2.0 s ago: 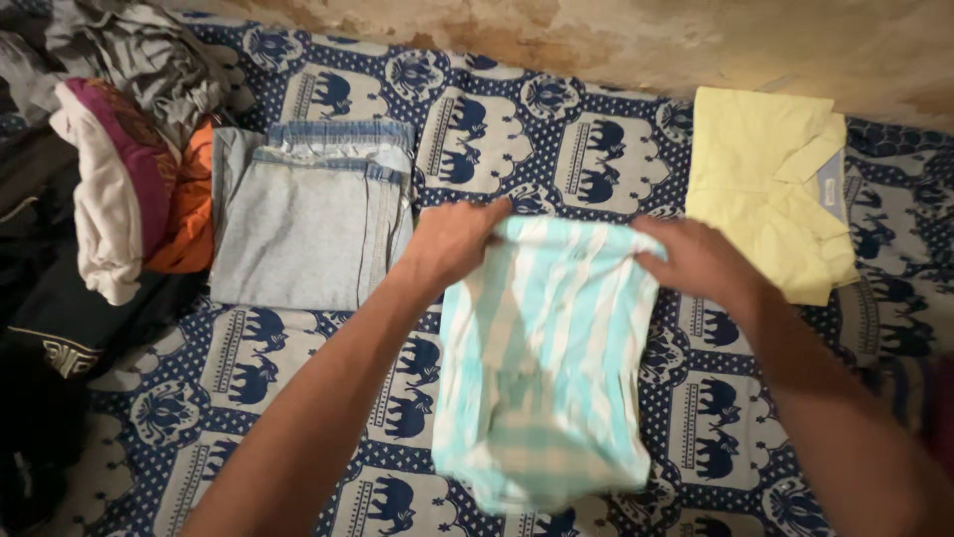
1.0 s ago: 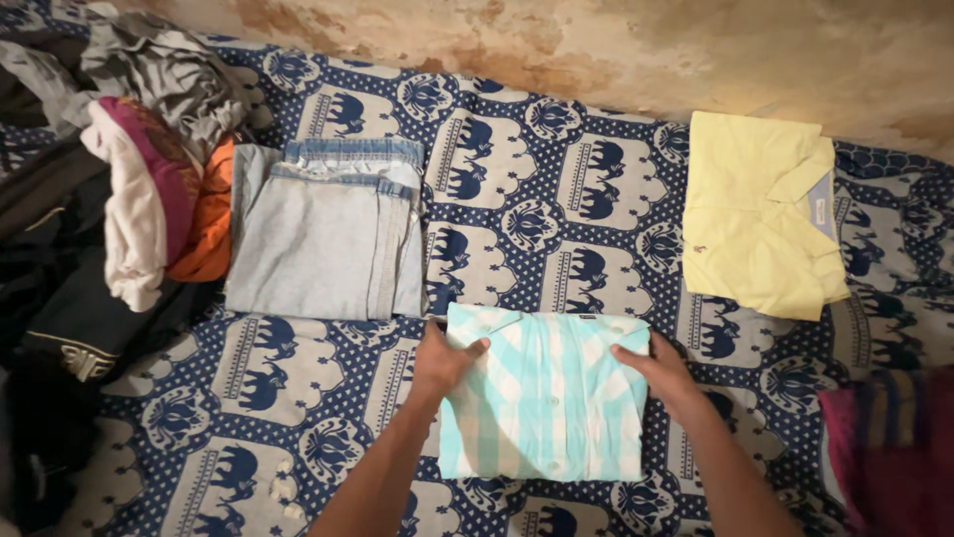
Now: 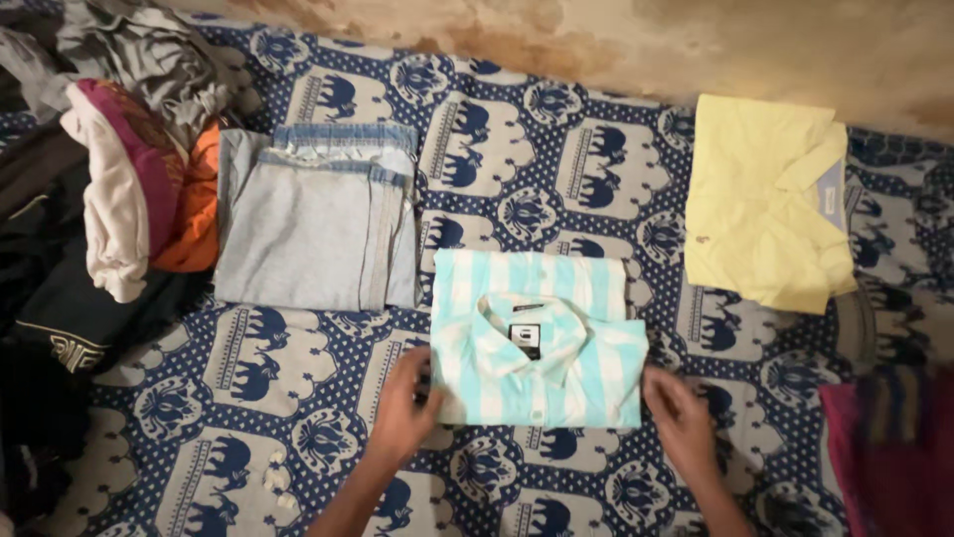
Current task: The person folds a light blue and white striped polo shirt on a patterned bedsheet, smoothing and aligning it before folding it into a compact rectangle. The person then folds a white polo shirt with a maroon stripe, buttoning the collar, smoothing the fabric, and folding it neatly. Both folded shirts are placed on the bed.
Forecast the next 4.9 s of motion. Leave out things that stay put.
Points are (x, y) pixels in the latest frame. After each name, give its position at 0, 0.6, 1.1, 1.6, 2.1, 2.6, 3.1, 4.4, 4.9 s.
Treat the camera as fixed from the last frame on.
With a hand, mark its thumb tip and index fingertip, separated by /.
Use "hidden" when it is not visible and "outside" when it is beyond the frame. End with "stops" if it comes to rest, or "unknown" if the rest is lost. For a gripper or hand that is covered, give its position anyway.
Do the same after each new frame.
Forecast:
light blue and white striped shirt: (537, 343) (534, 344) (530, 341) (532, 350) (528, 343) (532, 342) (535, 347) (853, 206) (800, 221)
left hand: (440, 390)/(432, 353) (455, 335)/(448, 334) (467, 318)/(442, 312) (502, 399)/(475, 344) (483, 380)/(455, 329) (450, 357)/(415, 327) (465, 353)/(444, 337) (859, 121)/(856, 36) (751, 171)/(710, 164)
right hand: (649, 390)/(647, 375) (623, 338)/(610, 352) (620, 340)/(618, 339) (573, 389)/(590, 349) (575, 360)/(596, 323) (640, 335)/(659, 316) (606, 365)/(608, 347) (819, 282)/(828, 291) (802, 291)/(820, 296)

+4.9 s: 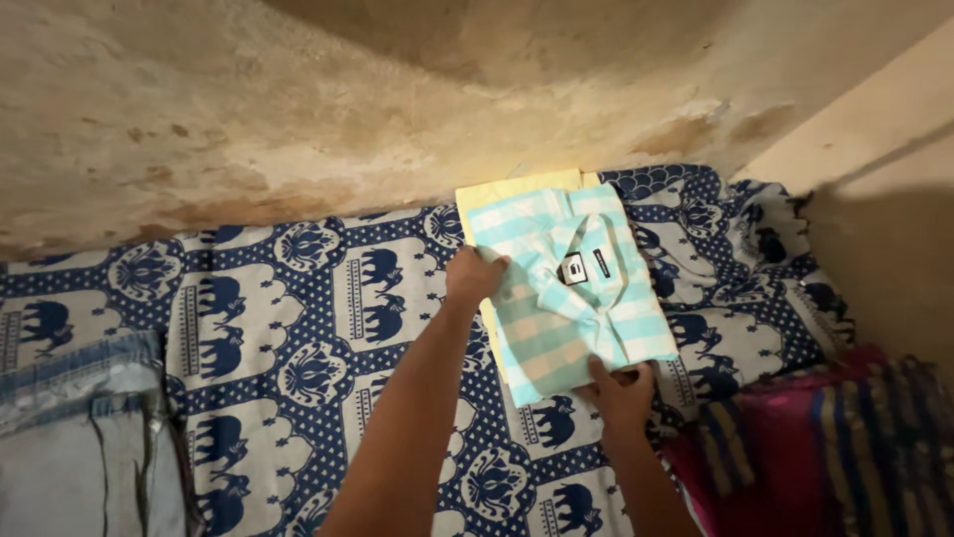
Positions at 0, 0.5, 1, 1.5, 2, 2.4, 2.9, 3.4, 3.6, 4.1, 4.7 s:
light blue and white striped shirt: (571, 291) (574, 278) (493, 200) stops
folded light blue jeans: (86, 447) (86, 447) (86, 447) (86, 447) (86, 447) (96, 425) (62, 449) outside outside outside outside
left hand: (508, 261)/(476, 260) (505, 245)/(470, 215) (431, 484)/(435, 432) outside outside outside outside outside unknown
right hand: (591, 364)/(615, 356) (596, 349)/(624, 346) (471, 445)/(503, 411) outside/(244, 532) outside (94, 476)/(182, 434) (42, 500)/(102, 463) outside unknown

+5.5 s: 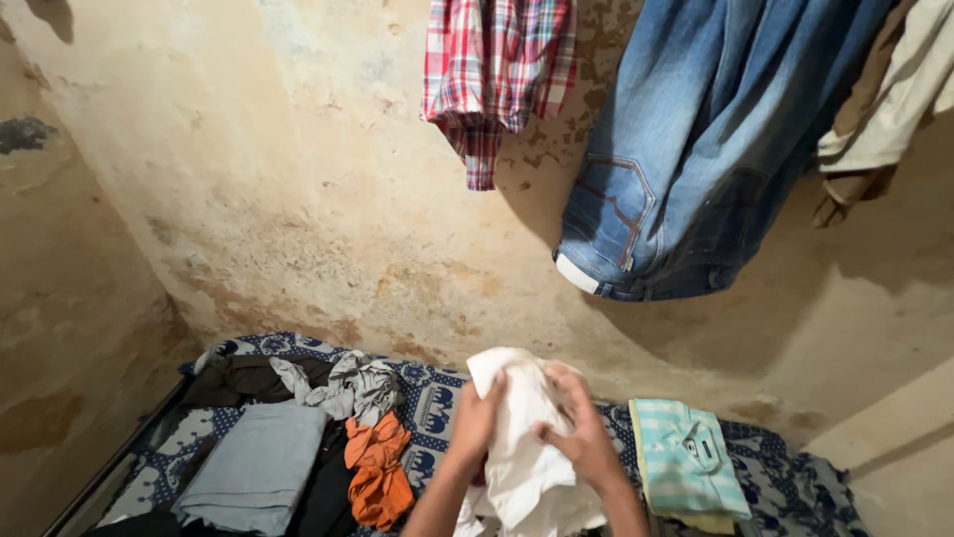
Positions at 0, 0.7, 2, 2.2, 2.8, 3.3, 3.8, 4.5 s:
white polo shirt with maroon stripe: (525, 440) (532, 455) (461, 418) (456, 445) (495, 431) (570, 377) outside outside
left hand: (501, 374)/(512, 371) (549, 451)/(534, 359) (510, 337)/(506, 312) (521, 357)/(520, 330) (393, 331)/(399, 314) (443, 296)/(455, 287) outside (458, 527)/(458, 520)
right hand: (532, 423)/(557, 369) (554, 362)/(535, 371) (568, 390)/(589, 333) (509, 415)/(530, 352) (631, 364)/(634, 355) (742, 367)/(726, 348) outside (551, 530)/(551, 531)

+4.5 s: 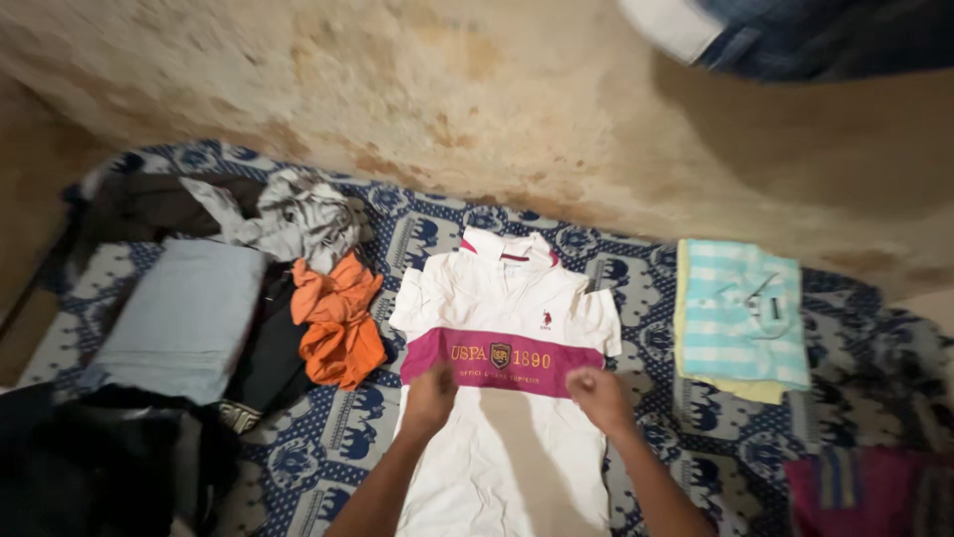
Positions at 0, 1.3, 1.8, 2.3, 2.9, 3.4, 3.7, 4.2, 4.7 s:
left hand: (452, 382)/(452, 373) (510, 298)/(510, 295) (515, 302)/(516, 301) (514, 300)/(515, 298) (513, 294)/(513, 294) (513, 300)/(512, 293) (511, 301)/(511, 297) stops
right hand: (568, 383)/(567, 383) (528, 300)/(531, 299) (526, 304)/(528, 302) (525, 305)/(525, 296) (521, 305)/(524, 297) (519, 309)/(522, 299) (520, 309)/(520, 299) (521, 307)/(524, 300) (524, 301)/(526, 301)

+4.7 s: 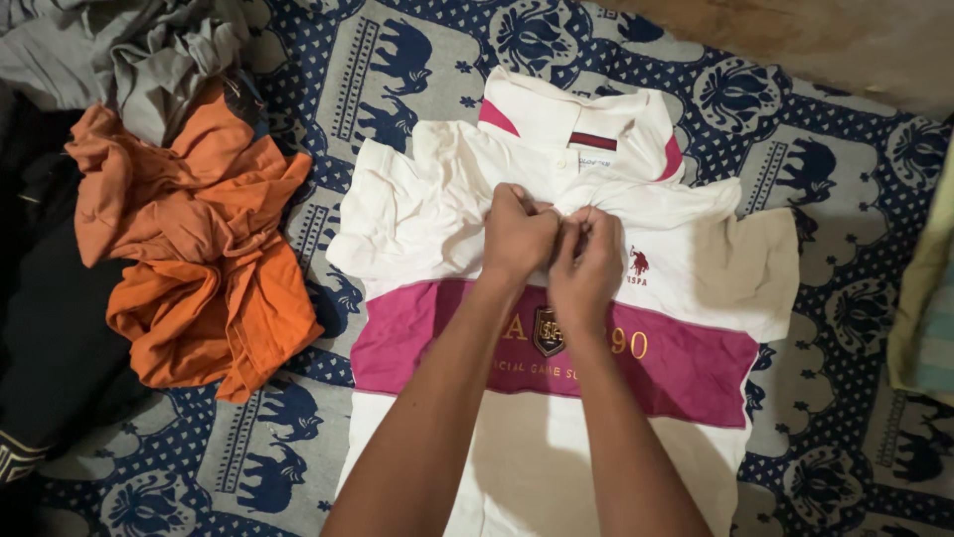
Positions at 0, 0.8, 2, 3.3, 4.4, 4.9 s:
white polo shirt with maroon stripe: (549, 361) (547, 355) (540, 342) (535, 324) (518, 400) (502, 416)
left hand: (547, 210)/(528, 200) (554, 202)/(548, 204) (547, 183)/(565, 117) (547, 95)/(510, 74) (441, 205)/(458, 211) (425, 226)/(428, 265)
right hand: (573, 218)/(577, 218) (567, 228)/(571, 216) (593, 168)/(591, 131) (626, 127)/(621, 115) (700, 270)/(683, 236) (732, 265)/(727, 255)

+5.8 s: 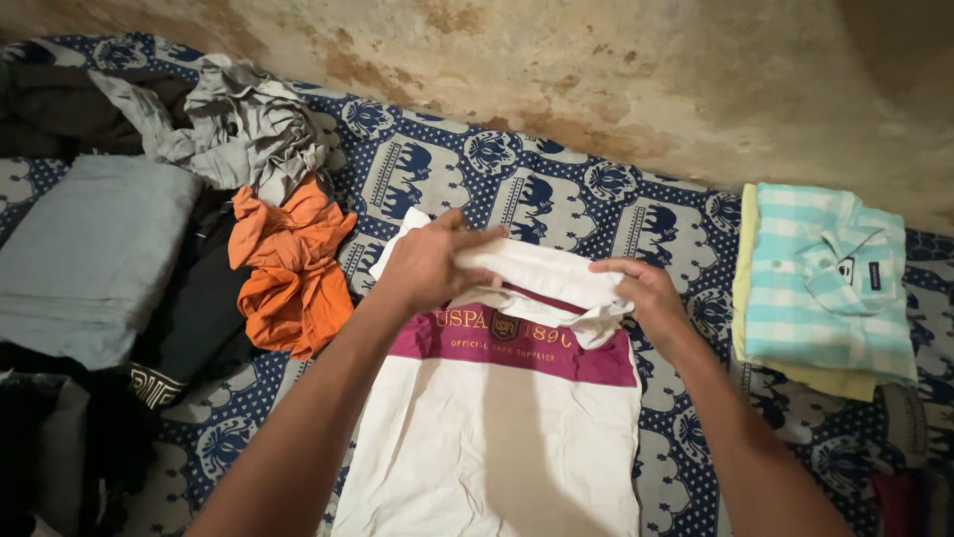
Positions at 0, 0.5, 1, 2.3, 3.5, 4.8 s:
white polo shirt with maroon stripe: (502, 373) (499, 372) (494, 372) (502, 367) (497, 347) (501, 345)
left hand: (490, 291)/(501, 240) (458, 280)/(474, 253) (485, 261)/(478, 257) (486, 221)/(487, 215) (487, 278)/(507, 258) (534, 231)/(537, 221)
right hand: (607, 290)/(593, 277) (589, 288)/(598, 267) (603, 268)/(604, 263) (581, 280)/(589, 264) (565, 278)/(557, 263) (541, 250)/(537, 239)

